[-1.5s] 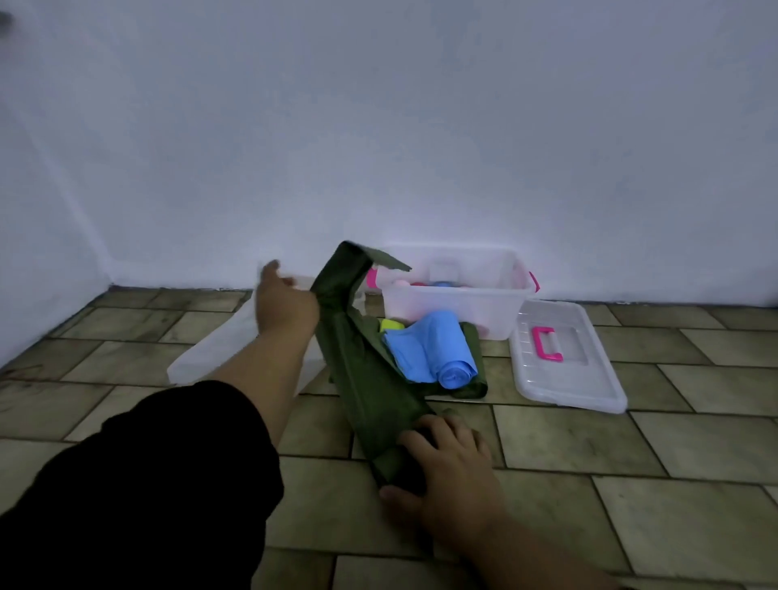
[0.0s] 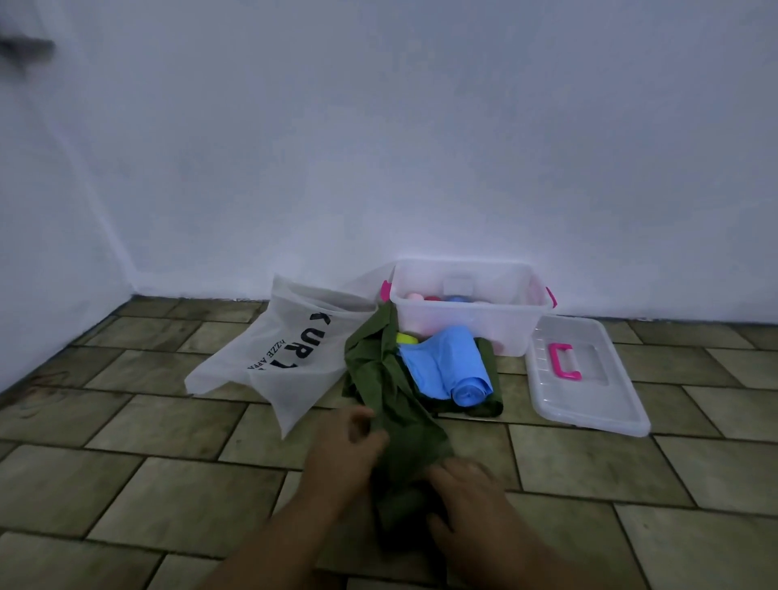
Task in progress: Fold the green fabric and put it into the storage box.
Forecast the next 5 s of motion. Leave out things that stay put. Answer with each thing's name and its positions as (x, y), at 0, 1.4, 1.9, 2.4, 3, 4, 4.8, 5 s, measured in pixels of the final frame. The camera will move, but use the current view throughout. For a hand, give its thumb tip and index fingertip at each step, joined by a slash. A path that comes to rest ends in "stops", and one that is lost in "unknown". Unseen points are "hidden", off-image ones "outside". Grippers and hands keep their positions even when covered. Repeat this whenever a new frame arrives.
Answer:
green fabric: (399, 420) (379, 391) (374, 391) (374, 395) (376, 399) (367, 424) stops
left hand: (385, 432)/(375, 411) (344, 266)/(346, 254) (409, 446)/(426, 441) (418, 433)/(409, 444) (419, 439)/(406, 448) (424, 533)/(412, 497) (391, 496)/(385, 472) (398, 515)/(383, 482)
right hand: (426, 503)/(409, 469) (423, 523)/(409, 499) (425, 519)/(405, 469) (385, 545)/(407, 486) (438, 529)/(432, 501) (445, 511)/(408, 476) (433, 520)/(397, 478) (431, 514)/(398, 479)

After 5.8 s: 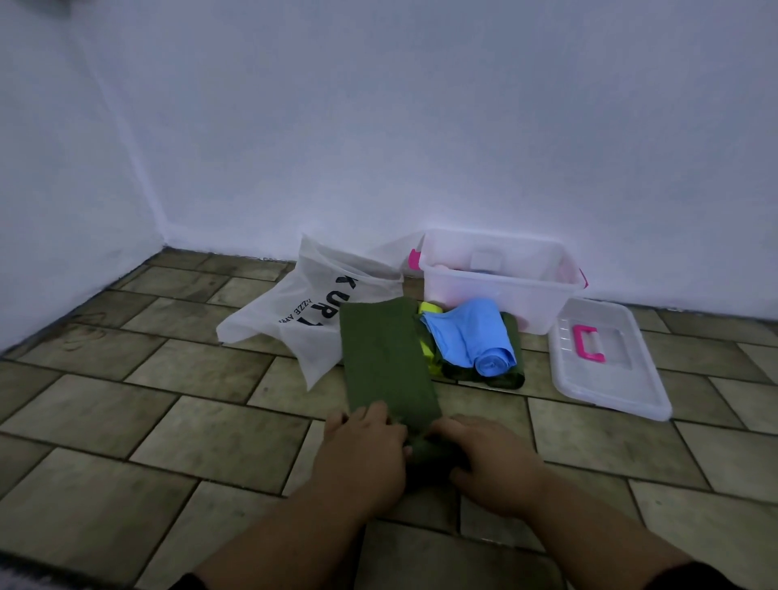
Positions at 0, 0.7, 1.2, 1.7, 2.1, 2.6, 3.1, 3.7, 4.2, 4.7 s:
green fabric: (391, 380) (393, 395) (397, 397) (418, 404) (428, 425) (426, 433) (429, 443) (406, 403) (433, 384) (543, 244)
left hand: (412, 439)/(405, 428) (415, 447)/(406, 435) (408, 443)/(403, 429) (421, 452)/(415, 426) (418, 451)/(415, 425) (414, 447)/(412, 430) (413, 440)/(419, 415) (425, 415)/(411, 411) (441, 351)/(447, 360) (463, 266)/(422, 239)
right hand: (448, 467)/(423, 430) (449, 470)/(420, 430) (443, 472)/(422, 434) (451, 467)/(434, 438) (443, 476)/(434, 438) (443, 473)/(427, 428) (429, 461)/(418, 419) (419, 423)/(423, 412) (436, 390)/(450, 378) (539, 241)/(553, 238)

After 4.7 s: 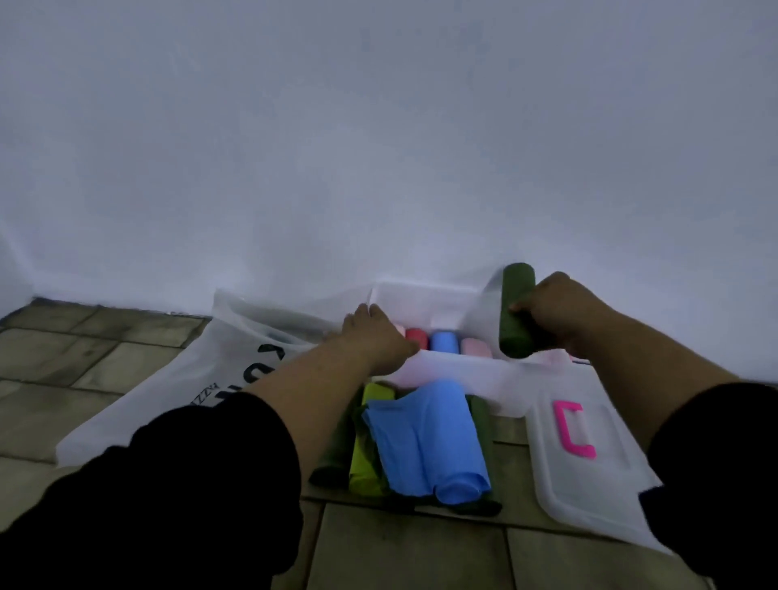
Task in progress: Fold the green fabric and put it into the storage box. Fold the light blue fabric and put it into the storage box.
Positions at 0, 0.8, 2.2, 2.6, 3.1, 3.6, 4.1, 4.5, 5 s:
green fabric: (517, 310) (490, 350) (506, 358) stops
light blue fabric: (432, 440) (432, 440) (409, 454) (438, 452) outside (360, 584) outside outside outside
left hand: (418, 338)/(368, 299) (414, 339)/(367, 301) outside/(318, 488) (362, 540)/(334, 497) (357, 509)/(359, 496) (332, 561)/(373, 534) (334, 551)/(360, 518) (335, 548)/(360, 503) outside
right hand: (512, 307)/(529, 300) (491, 356)/(502, 350) (412, 473)/(452, 433) (464, 476)/(491, 445) outside outside/(394, 498) outside outside/(385, 589) outside/(394, 575)

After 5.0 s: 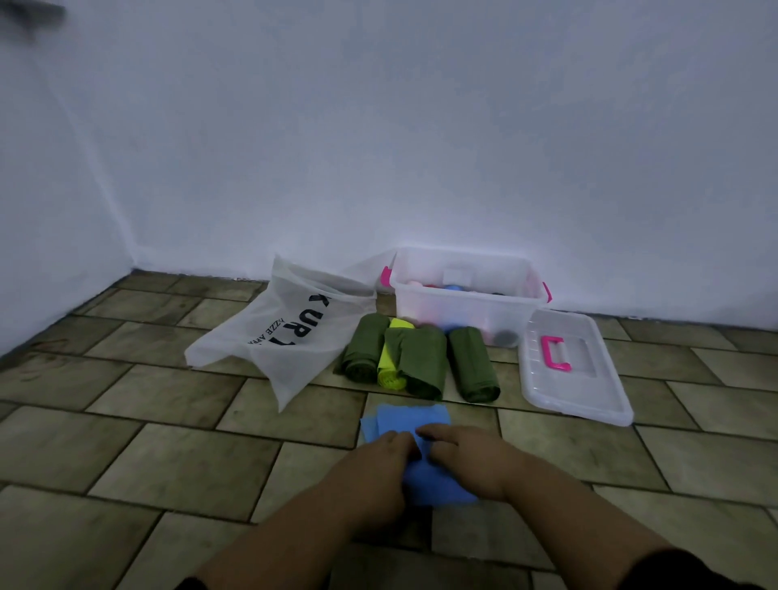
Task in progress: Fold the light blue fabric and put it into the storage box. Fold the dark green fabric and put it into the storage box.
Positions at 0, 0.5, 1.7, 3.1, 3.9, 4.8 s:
light blue fabric: (419, 456) (417, 458) (405, 427) (412, 272) (425, 277) (425, 277)
dark green fabric: (473, 364) (473, 364) (473, 364) (473, 364) (473, 364) (447, 424)
left hand: (413, 482)/(420, 448) (412, 465)/(414, 446) (407, 437)/(373, 417) (419, 282)/(387, 261) (415, 280)/(386, 263) (399, 452)/(377, 402)
right hand: (429, 445)/(417, 423) (428, 442)/(421, 424) (419, 453)/(430, 434) (414, 279)/(420, 282) (444, 260)/(443, 261) (447, 466)/(468, 425)

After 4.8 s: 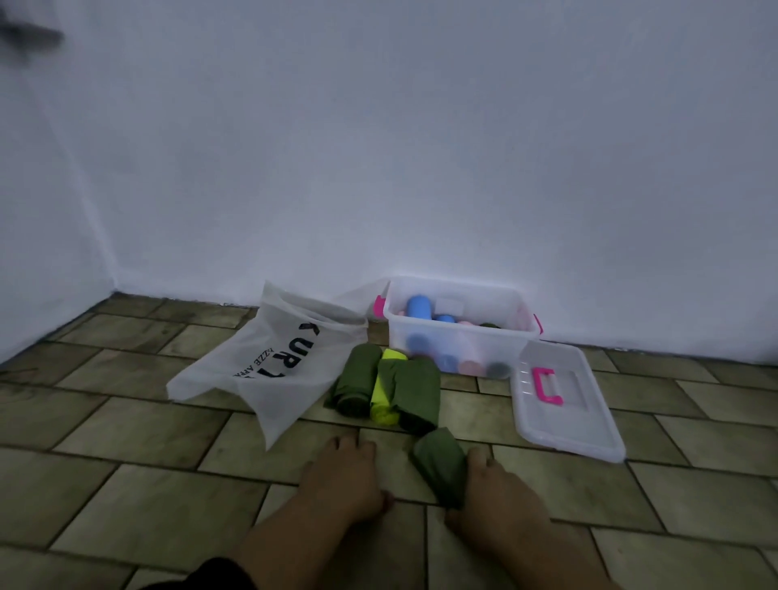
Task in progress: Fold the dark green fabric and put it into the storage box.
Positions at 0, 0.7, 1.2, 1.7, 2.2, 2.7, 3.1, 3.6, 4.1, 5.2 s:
dark green fabric: (442, 462) (420, 477) (412, 479) (402, 473) (419, 467) (420, 462) (429, 488) (436, 484) (435, 485) (414, 465)
left hand: (393, 494)/(369, 439) (427, 484)/(420, 448) (393, 451)/(402, 432) (395, 448)/(402, 434) (393, 440)/(394, 428) (413, 481)/(422, 444) (426, 503)/(419, 482) (431, 503)/(423, 476) (414, 482)/(420, 459) (417, 430)/(400, 410)
right hand: (443, 509)/(464, 464) (438, 510)/(420, 461) (421, 513)/(409, 476) (369, 504)/(406, 464) (380, 530)/(411, 489) (390, 523)/(422, 468) (445, 520)/(442, 484) (447, 497)/(442, 469) (439, 510)/(435, 468) (421, 473)/(428, 457)

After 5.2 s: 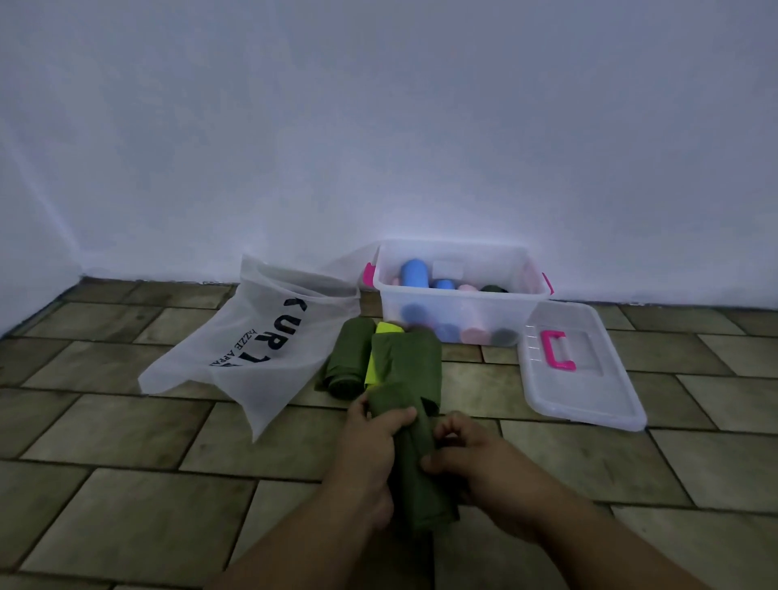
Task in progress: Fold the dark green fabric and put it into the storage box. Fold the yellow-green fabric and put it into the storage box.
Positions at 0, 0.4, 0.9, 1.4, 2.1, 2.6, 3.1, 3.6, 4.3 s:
dark green fabric: (413, 456) (467, 261) (424, 275) stops
dark green fabric: (412, 361) (412, 361) (412, 361) (412, 361) (427, 394) (442, 443) (454, 406) (414, 452) (409, 448)
left hand: (415, 415)/(396, 392) (409, 269)/(373, 251) (391, 279)/(370, 266) (399, 280)/(372, 265) (382, 466)/(353, 411) (384, 432)/(357, 383) (404, 383)/(395, 372) (382, 447)/(389, 437) (386, 449)/(401, 416)
right hand: (422, 465)/(429, 446) (479, 261)/(475, 259) (432, 288)/(443, 289) (438, 275)/(440, 263) (445, 413)/(432, 369) (472, 465)/(496, 438) (461, 448)/(454, 405) (434, 491)/(436, 450) (392, 518)/(417, 457)

